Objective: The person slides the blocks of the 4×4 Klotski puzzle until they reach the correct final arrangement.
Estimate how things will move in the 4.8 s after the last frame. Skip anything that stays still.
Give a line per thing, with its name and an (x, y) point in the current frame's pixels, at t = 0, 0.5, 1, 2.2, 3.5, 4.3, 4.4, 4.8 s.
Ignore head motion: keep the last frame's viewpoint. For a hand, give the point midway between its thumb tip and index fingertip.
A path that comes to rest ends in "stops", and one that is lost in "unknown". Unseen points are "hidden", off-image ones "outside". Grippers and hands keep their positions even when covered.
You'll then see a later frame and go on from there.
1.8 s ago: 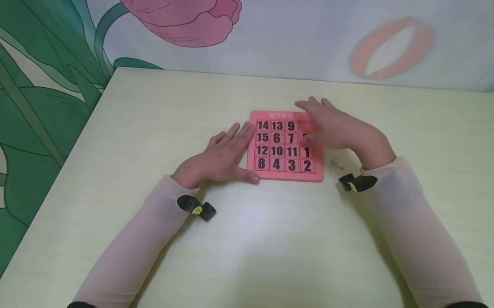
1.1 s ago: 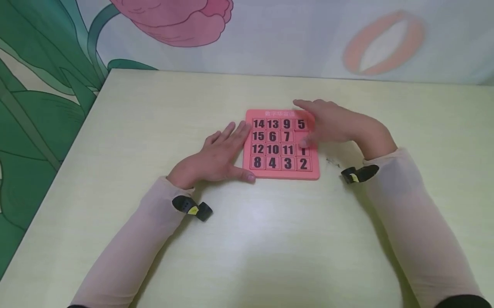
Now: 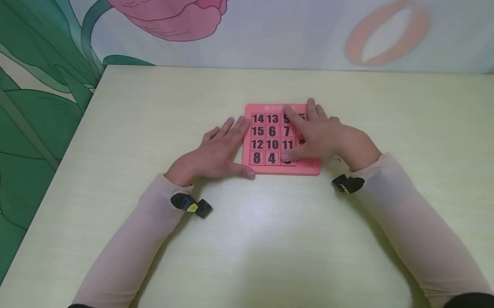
pink number 3 tile: (287, 159) (304, 161) stops
pink number 4 tile: (272, 158) (272, 158) (288, 158) hidden hidden hidden hidden hidden
pink number 12 tile: (257, 145) (257, 145) (257, 145) (255, 152) stops
pink number 14 tile: (258, 119) (258, 119) (258, 119) (258, 119) (256, 132) stops
pink number 13 tile: (272, 119) (272, 119) (272, 119) (272, 119) (264, 118) (258, 118) stops
pink number 9 tile: (286, 119) (286, 119) (286, 119) (286, 119) (286, 119) (272, 118) stops
right hand: (281, 132) (274, 131) (274, 139) (254, 155) (262, 147) (260, 141) (264, 142) (269, 142)

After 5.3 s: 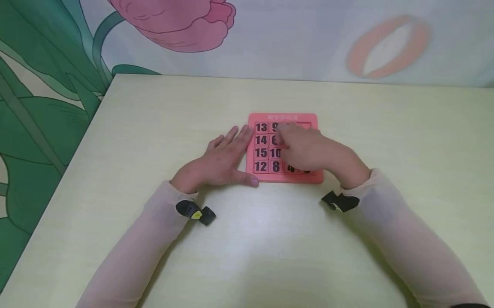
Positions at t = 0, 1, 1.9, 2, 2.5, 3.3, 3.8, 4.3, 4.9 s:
pink number 3 tile: (306, 170) (307, 167) (306, 153) stops
pink number 8 tile: (276, 167) (276, 167) (276, 167) (276, 167) (291, 166) hidden hidden hidden hidden
pink number 15 tile: (261, 153) (261, 153) (261, 153) (261, 153) (261, 153) (260, 152) (260, 165) stops
pink number 14 tile: (261, 139) (261, 139) (261, 139) (261, 139) (261, 139) (261, 139) (260, 139) (261, 152) (261, 152)
right hand: (280, 149) (293, 136) (287, 139) (280, 138) (280, 140) (267, 163) (261, 159) (259, 142) (252, 150)

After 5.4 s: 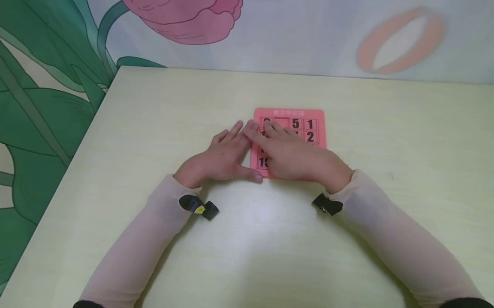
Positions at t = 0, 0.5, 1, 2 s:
pink number 5 tile: (296, 123) (281, 123) stops
pink number 1 tile: (310, 124) (310, 124) (296, 124) (297, 126)
pink number 2 tile: (310, 137) (310, 137) (311, 133) (312, 126)
right hand: (256, 144) (261, 141) (276, 137) (303, 116)

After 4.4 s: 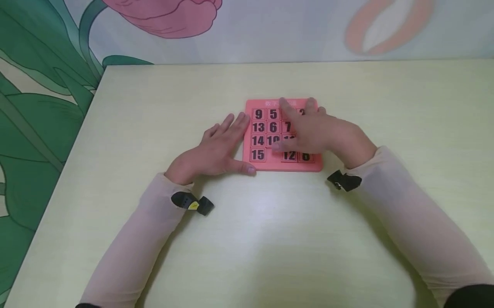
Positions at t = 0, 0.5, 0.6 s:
pink number 15 tile: (257, 155) (268, 154) hidden

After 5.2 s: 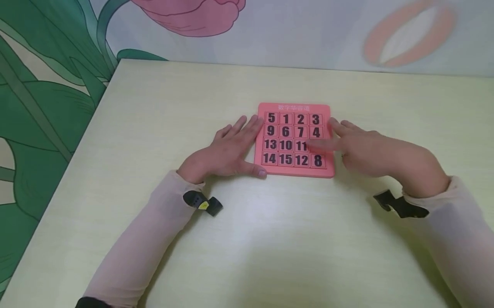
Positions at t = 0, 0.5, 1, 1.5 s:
pink number 8 tile: (318, 161) (318, 145) stops
pink number 12 tile: (302, 160) (302, 160) (318, 160) (319, 161)
pink number 15 tile: (286, 159) (286, 159) (286, 159) (302, 160)
right hand: (320, 150) (325, 151) (320, 158) (309, 160)

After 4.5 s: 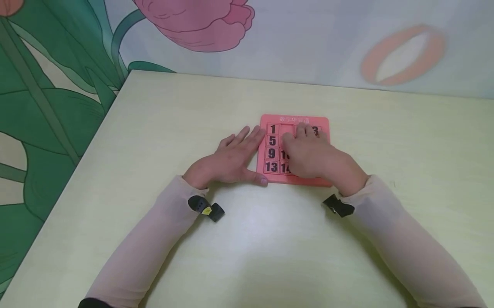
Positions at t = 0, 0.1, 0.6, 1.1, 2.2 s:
pink number 2 tile: (301, 130) (301, 130) (287, 130) stops
pink number 3 tile: (315, 131) (315, 131) (315, 131) (300, 131) (300, 131)
pink number 4 tile: hidden hidden hidden (316, 143) (313, 132)
right hand: (282, 148) (281, 150) (291, 150) (303, 131) unknown

